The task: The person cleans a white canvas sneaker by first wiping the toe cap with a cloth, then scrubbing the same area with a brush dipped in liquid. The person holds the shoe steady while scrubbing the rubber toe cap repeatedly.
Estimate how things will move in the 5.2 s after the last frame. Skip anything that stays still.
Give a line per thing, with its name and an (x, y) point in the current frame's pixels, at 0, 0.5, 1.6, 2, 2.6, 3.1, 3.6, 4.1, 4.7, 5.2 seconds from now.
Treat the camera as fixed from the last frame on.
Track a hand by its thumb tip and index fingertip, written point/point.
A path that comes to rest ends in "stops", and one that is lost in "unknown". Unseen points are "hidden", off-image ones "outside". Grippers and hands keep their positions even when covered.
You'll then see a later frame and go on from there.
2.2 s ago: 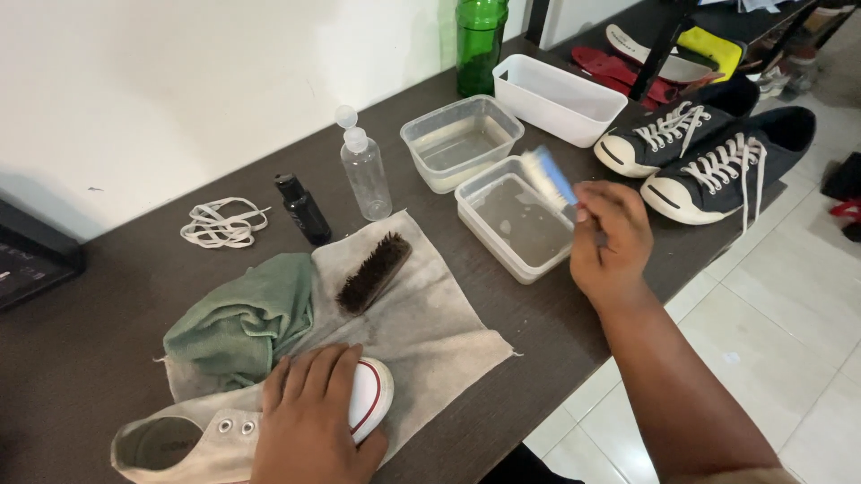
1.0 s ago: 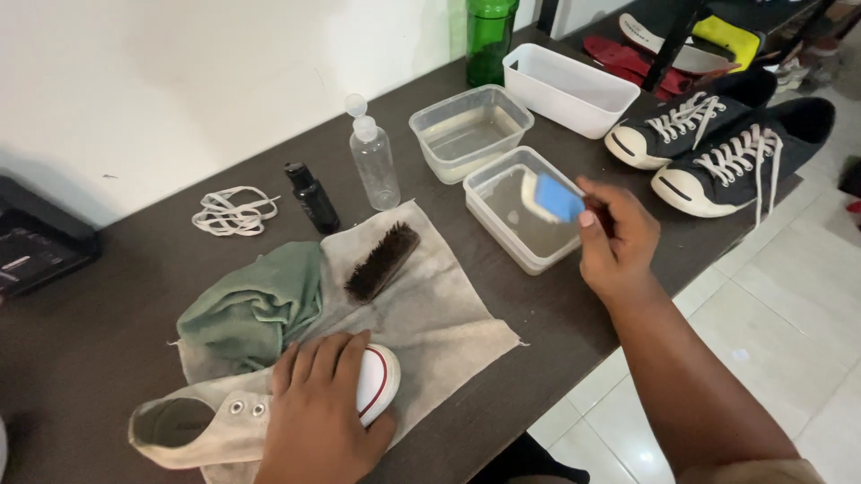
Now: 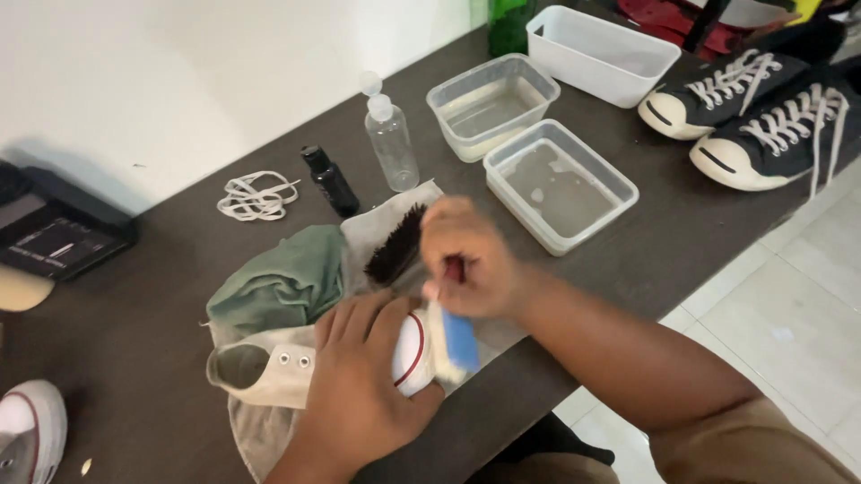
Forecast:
blue scrub brush with white bristles: (453, 327) (456, 373) (454, 337) (449, 295) (456, 334) (452, 335) (456, 345) (451, 318) (449, 299) (457, 380)
left hand: (437, 384)/(414, 309) (448, 394)/(431, 327) (447, 391)/(428, 323) (446, 399)/(427, 322) (444, 400)/(427, 326) (446, 401)/(425, 329) (446, 398)/(428, 326) (446, 401)/(424, 327) (445, 398)/(424, 322) (445, 390)/(423, 321)
right hand: (425, 289)/(447, 278) (422, 346)/(447, 316) (425, 293)/(453, 290) (429, 254)/(452, 254) (421, 285)/(451, 289) (414, 281)/(439, 293) (429, 290)/(444, 300) (427, 271)/(441, 279) (434, 251)/(451, 258) (427, 327)/(444, 331)

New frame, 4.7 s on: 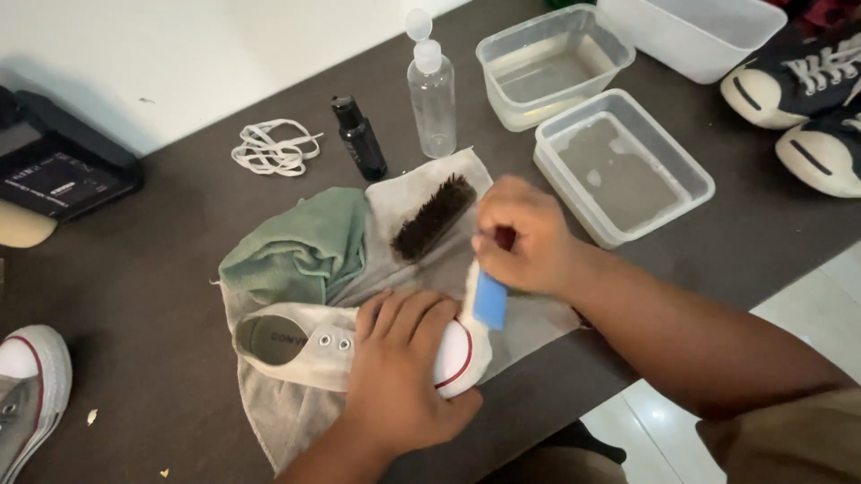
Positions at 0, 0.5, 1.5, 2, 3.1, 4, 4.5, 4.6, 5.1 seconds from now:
blue scrub brush with white bristles: (488, 289) (498, 387) (502, 382) (491, 296) (489, 317) (491, 325) (484, 375) (486, 397) (492, 289)
right hand: (477, 233)/(495, 243) (470, 326)/(484, 327) (472, 331)/(488, 324) (466, 244)/(498, 250) (460, 257)/(494, 266) (477, 268)/(500, 272) (490, 298)/(502, 311) (470, 355)/(484, 338) (483, 237)/(508, 247)

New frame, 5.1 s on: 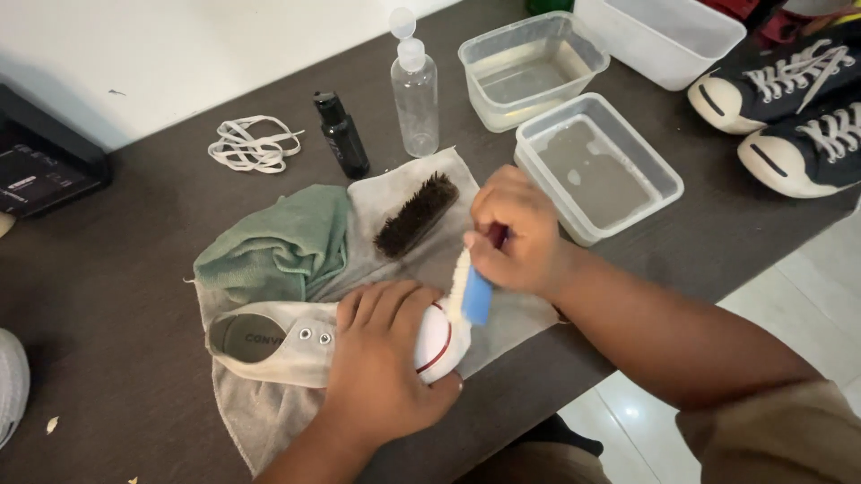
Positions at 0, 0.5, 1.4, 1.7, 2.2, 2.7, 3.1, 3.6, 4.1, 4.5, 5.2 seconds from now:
blue scrub brush with white bristles: (475, 282) (469, 390) (470, 296) (471, 286) (470, 387) (467, 286) (466, 291) (470, 384) (464, 276) (463, 288) (462, 352)
right hand: (466, 231)/(490, 241) (453, 321)/(469, 327) (459, 243)/(478, 246) (458, 236)/(482, 243) (447, 332)/(466, 328) (455, 236)/(475, 241) (453, 238)/(476, 244) (443, 332)/(455, 327) (458, 225)/(480, 233) (451, 236)/(472, 239) (447, 282)/(461, 284)

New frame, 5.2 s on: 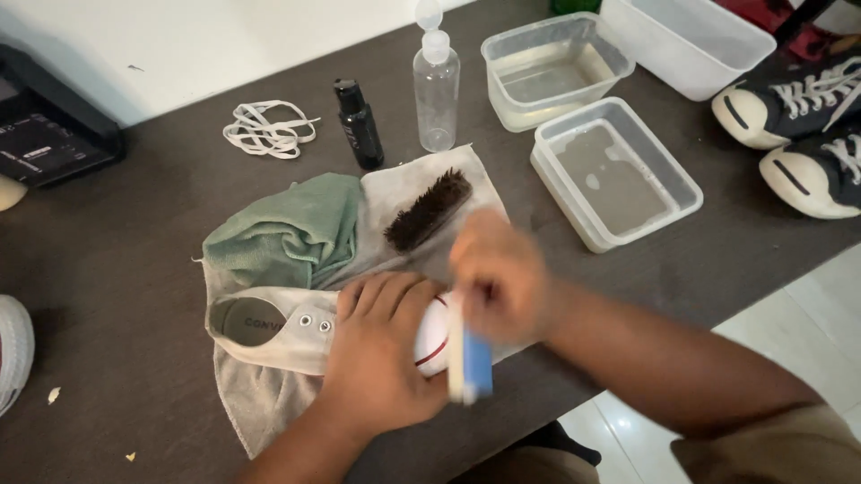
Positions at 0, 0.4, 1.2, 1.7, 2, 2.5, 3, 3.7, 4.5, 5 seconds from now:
blue scrub brush with white bristles: (471, 350) (468, 361) (474, 361) (471, 288) (468, 276) (460, 359) (467, 276) (459, 263) (450, 320) (448, 312)
white canvas sneaker with red stripe: (336, 331) (336, 330) (334, 332) (335, 332) (331, 333) (327, 333) (325, 338) (321, 340) stops
left hand: (452, 373)/(438, 293) (454, 365)/(442, 292) (460, 364)/(439, 293) (448, 374)/(435, 292) (448, 373)/(433, 290) (448, 363)/(431, 293) (451, 351)/(417, 283) (448, 346)/(410, 279) (448, 337)/(413, 278) (449, 330)/(410, 273)
right hand: (461, 277)/(474, 281) (463, 289)/(471, 302) (464, 287)/(471, 307) (463, 235)/(479, 241) (462, 226)/(479, 236) (440, 297)/(460, 299) (464, 239)/(474, 243) (456, 225)/(471, 234) (429, 258)/(454, 265) (428, 261)/(439, 268)

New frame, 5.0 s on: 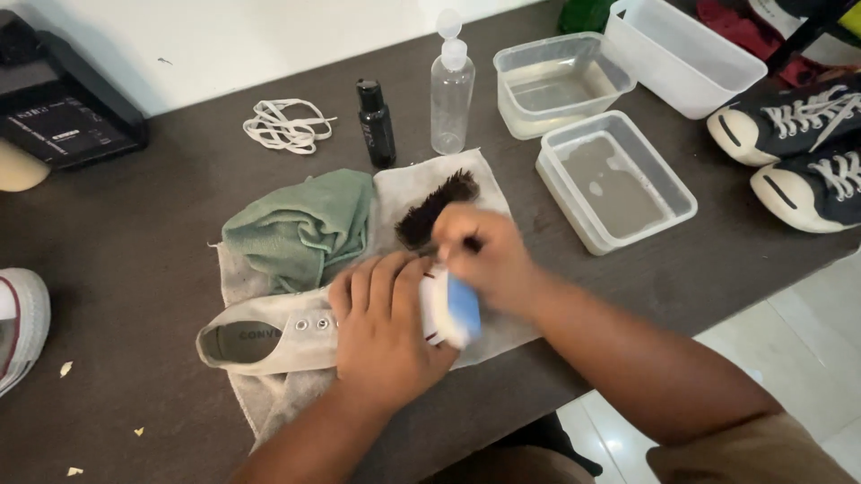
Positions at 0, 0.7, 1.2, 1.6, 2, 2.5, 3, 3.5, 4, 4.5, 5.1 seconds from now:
blue scrub brush with white bristles: (457, 301) (468, 275) (467, 265) (464, 301) (460, 336) (474, 263) (456, 345) (470, 286) (458, 316) (471, 293) (458, 344)
left hand: (457, 319)/(423, 262) (456, 324)/(425, 265) (456, 331)/(422, 267) (450, 325)/(422, 266) (443, 326)/(420, 264) (453, 332)/(424, 263) (453, 329)/(423, 267) (452, 341)/(427, 267) (441, 338)/(427, 259) stops
right hand: (440, 252)/(451, 259) (458, 226)/(480, 238) (461, 229)/(476, 238) (459, 237)/(484, 253) (458, 282)/(476, 285) (478, 209)/(497, 225) (453, 290)/(475, 294) (471, 229)/(488, 244) (450, 256)/(471, 271) (459, 241)/(484, 253) (437, 292)/(471, 295)

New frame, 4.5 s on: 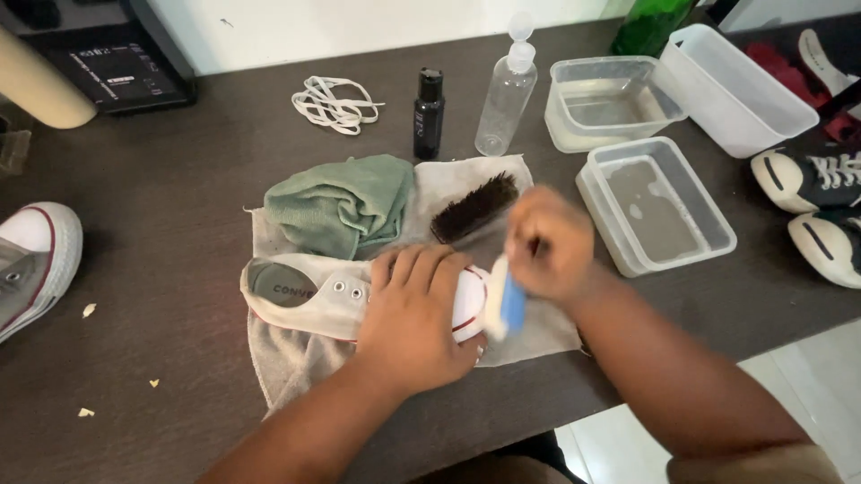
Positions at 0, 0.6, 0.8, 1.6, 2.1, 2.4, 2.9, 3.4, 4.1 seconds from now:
blue scrub brush with white bristles: (507, 293) (492, 341) (512, 269) (496, 348) (511, 261) (511, 287) (493, 329) (490, 341) (493, 334)
right hand: (504, 240)/(523, 256) (479, 287)/(508, 295) (514, 213)/(540, 232) (493, 297)/(510, 300) (524, 211)/(541, 224) (515, 235)/(526, 251) (513, 271)/(510, 277) (497, 292)/(512, 301) (496, 281)/(500, 290)

